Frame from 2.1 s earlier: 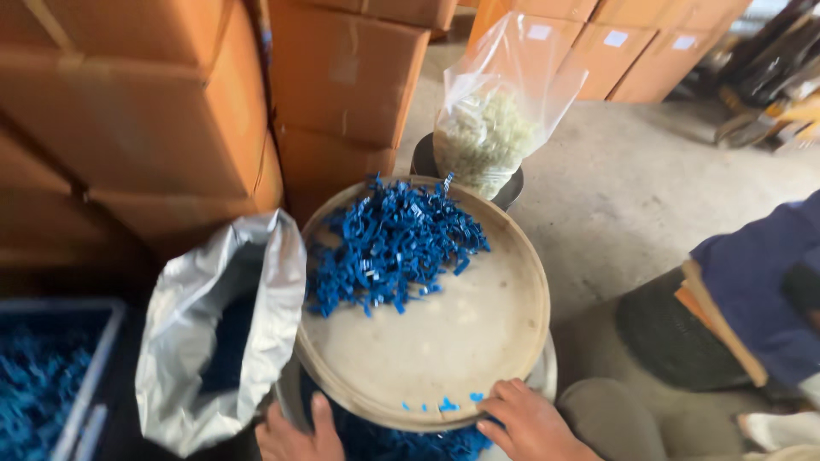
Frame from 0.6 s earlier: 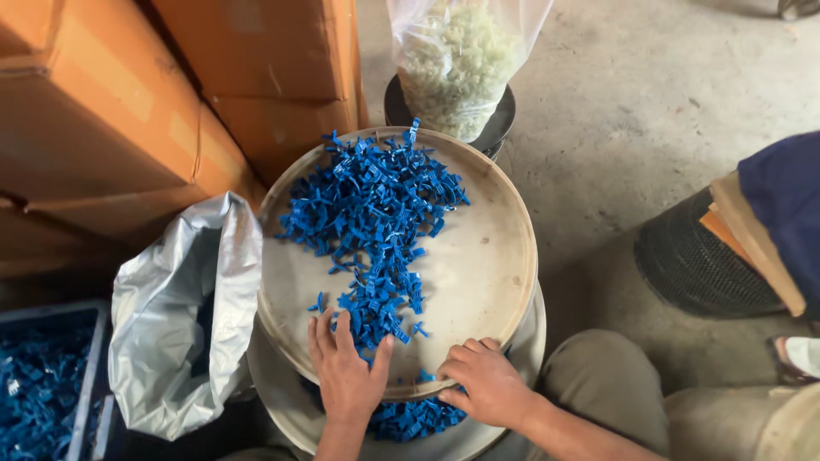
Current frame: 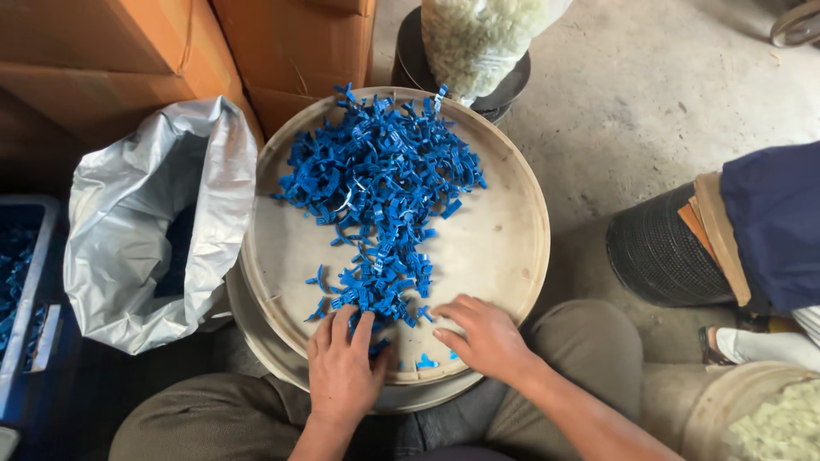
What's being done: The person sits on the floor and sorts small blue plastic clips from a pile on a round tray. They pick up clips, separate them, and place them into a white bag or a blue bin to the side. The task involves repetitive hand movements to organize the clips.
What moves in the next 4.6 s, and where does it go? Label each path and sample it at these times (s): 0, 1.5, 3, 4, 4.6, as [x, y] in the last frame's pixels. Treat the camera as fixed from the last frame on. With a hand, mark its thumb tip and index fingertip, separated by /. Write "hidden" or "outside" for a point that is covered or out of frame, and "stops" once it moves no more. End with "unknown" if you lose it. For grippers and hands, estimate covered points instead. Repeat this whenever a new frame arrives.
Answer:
left hand: [384, 353]/[368, 312] [347, 351]/[358, 345] [409, 354]/[411, 369] [352, 364]/[358, 366] [350, 363]/[352, 373]
right hand: [436, 341]/[434, 319] [466, 304]/[471, 297] [429, 379]/[430, 368] [414, 327]/[401, 299] [495, 285]/[498, 272]

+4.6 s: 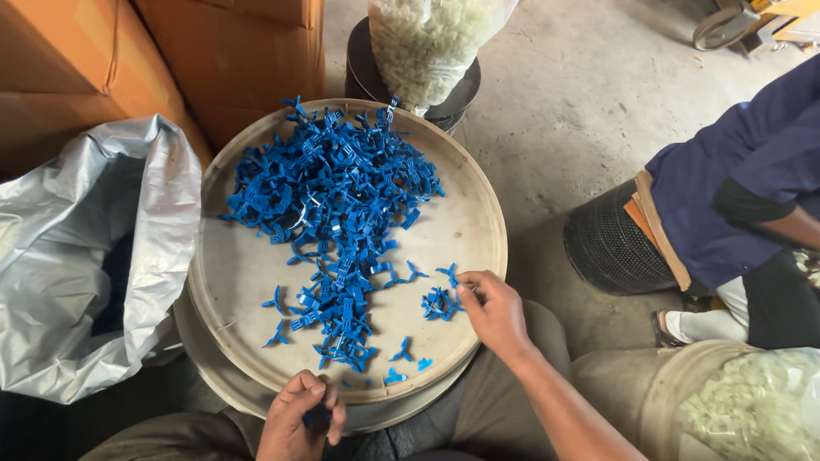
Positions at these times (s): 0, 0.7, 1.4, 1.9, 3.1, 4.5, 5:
left hand: [316, 384]/[318, 394] [342, 386]/[349, 378] [342, 381]/[342, 386] [314, 384]/[316, 383] [303, 379]/[318, 370] stops
right hand: [458, 292]/[459, 279] [374, 391]/[373, 380] [415, 337]/[417, 327] [452, 295]/[444, 281] [422, 312]/[426, 303] [403, 326]/[405, 313] [376, 355]/[365, 329]

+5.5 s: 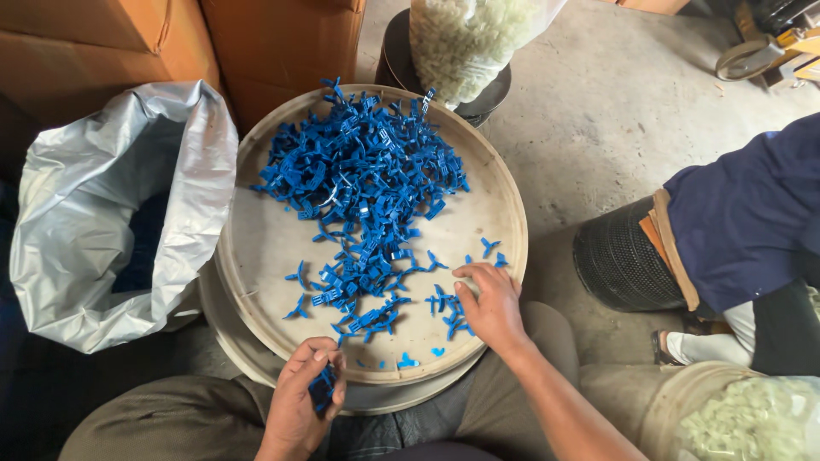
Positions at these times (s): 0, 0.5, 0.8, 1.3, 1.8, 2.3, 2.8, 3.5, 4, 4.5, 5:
left hand: [321, 352]/[332, 348] [323, 352]/[334, 350] [318, 351]/[346, 352] [325, 359]/[326, 357] [329, 357]/[335, 352] [325, 355]/[332, 354] [325, 358]/[332, 354] [324, 351]/[344, 350] [296, 350]/[309, 354] [308, 358]/[313, 354] [310, 353]/[317, 358]
right hand: [455, 290]/[455, 277] [429, 319]/[433, 299] [379, 358]/[383, 339] [438, 303]/[431, 293] [388, 340]/[384, 326] [489, 277]/[484, 265] [471, 279]/[475, 268] [427, 321]/[427, 312] [344, 359]/[333, 334] [465, 300]/[458, 290] [405, 358]/[401, 338]

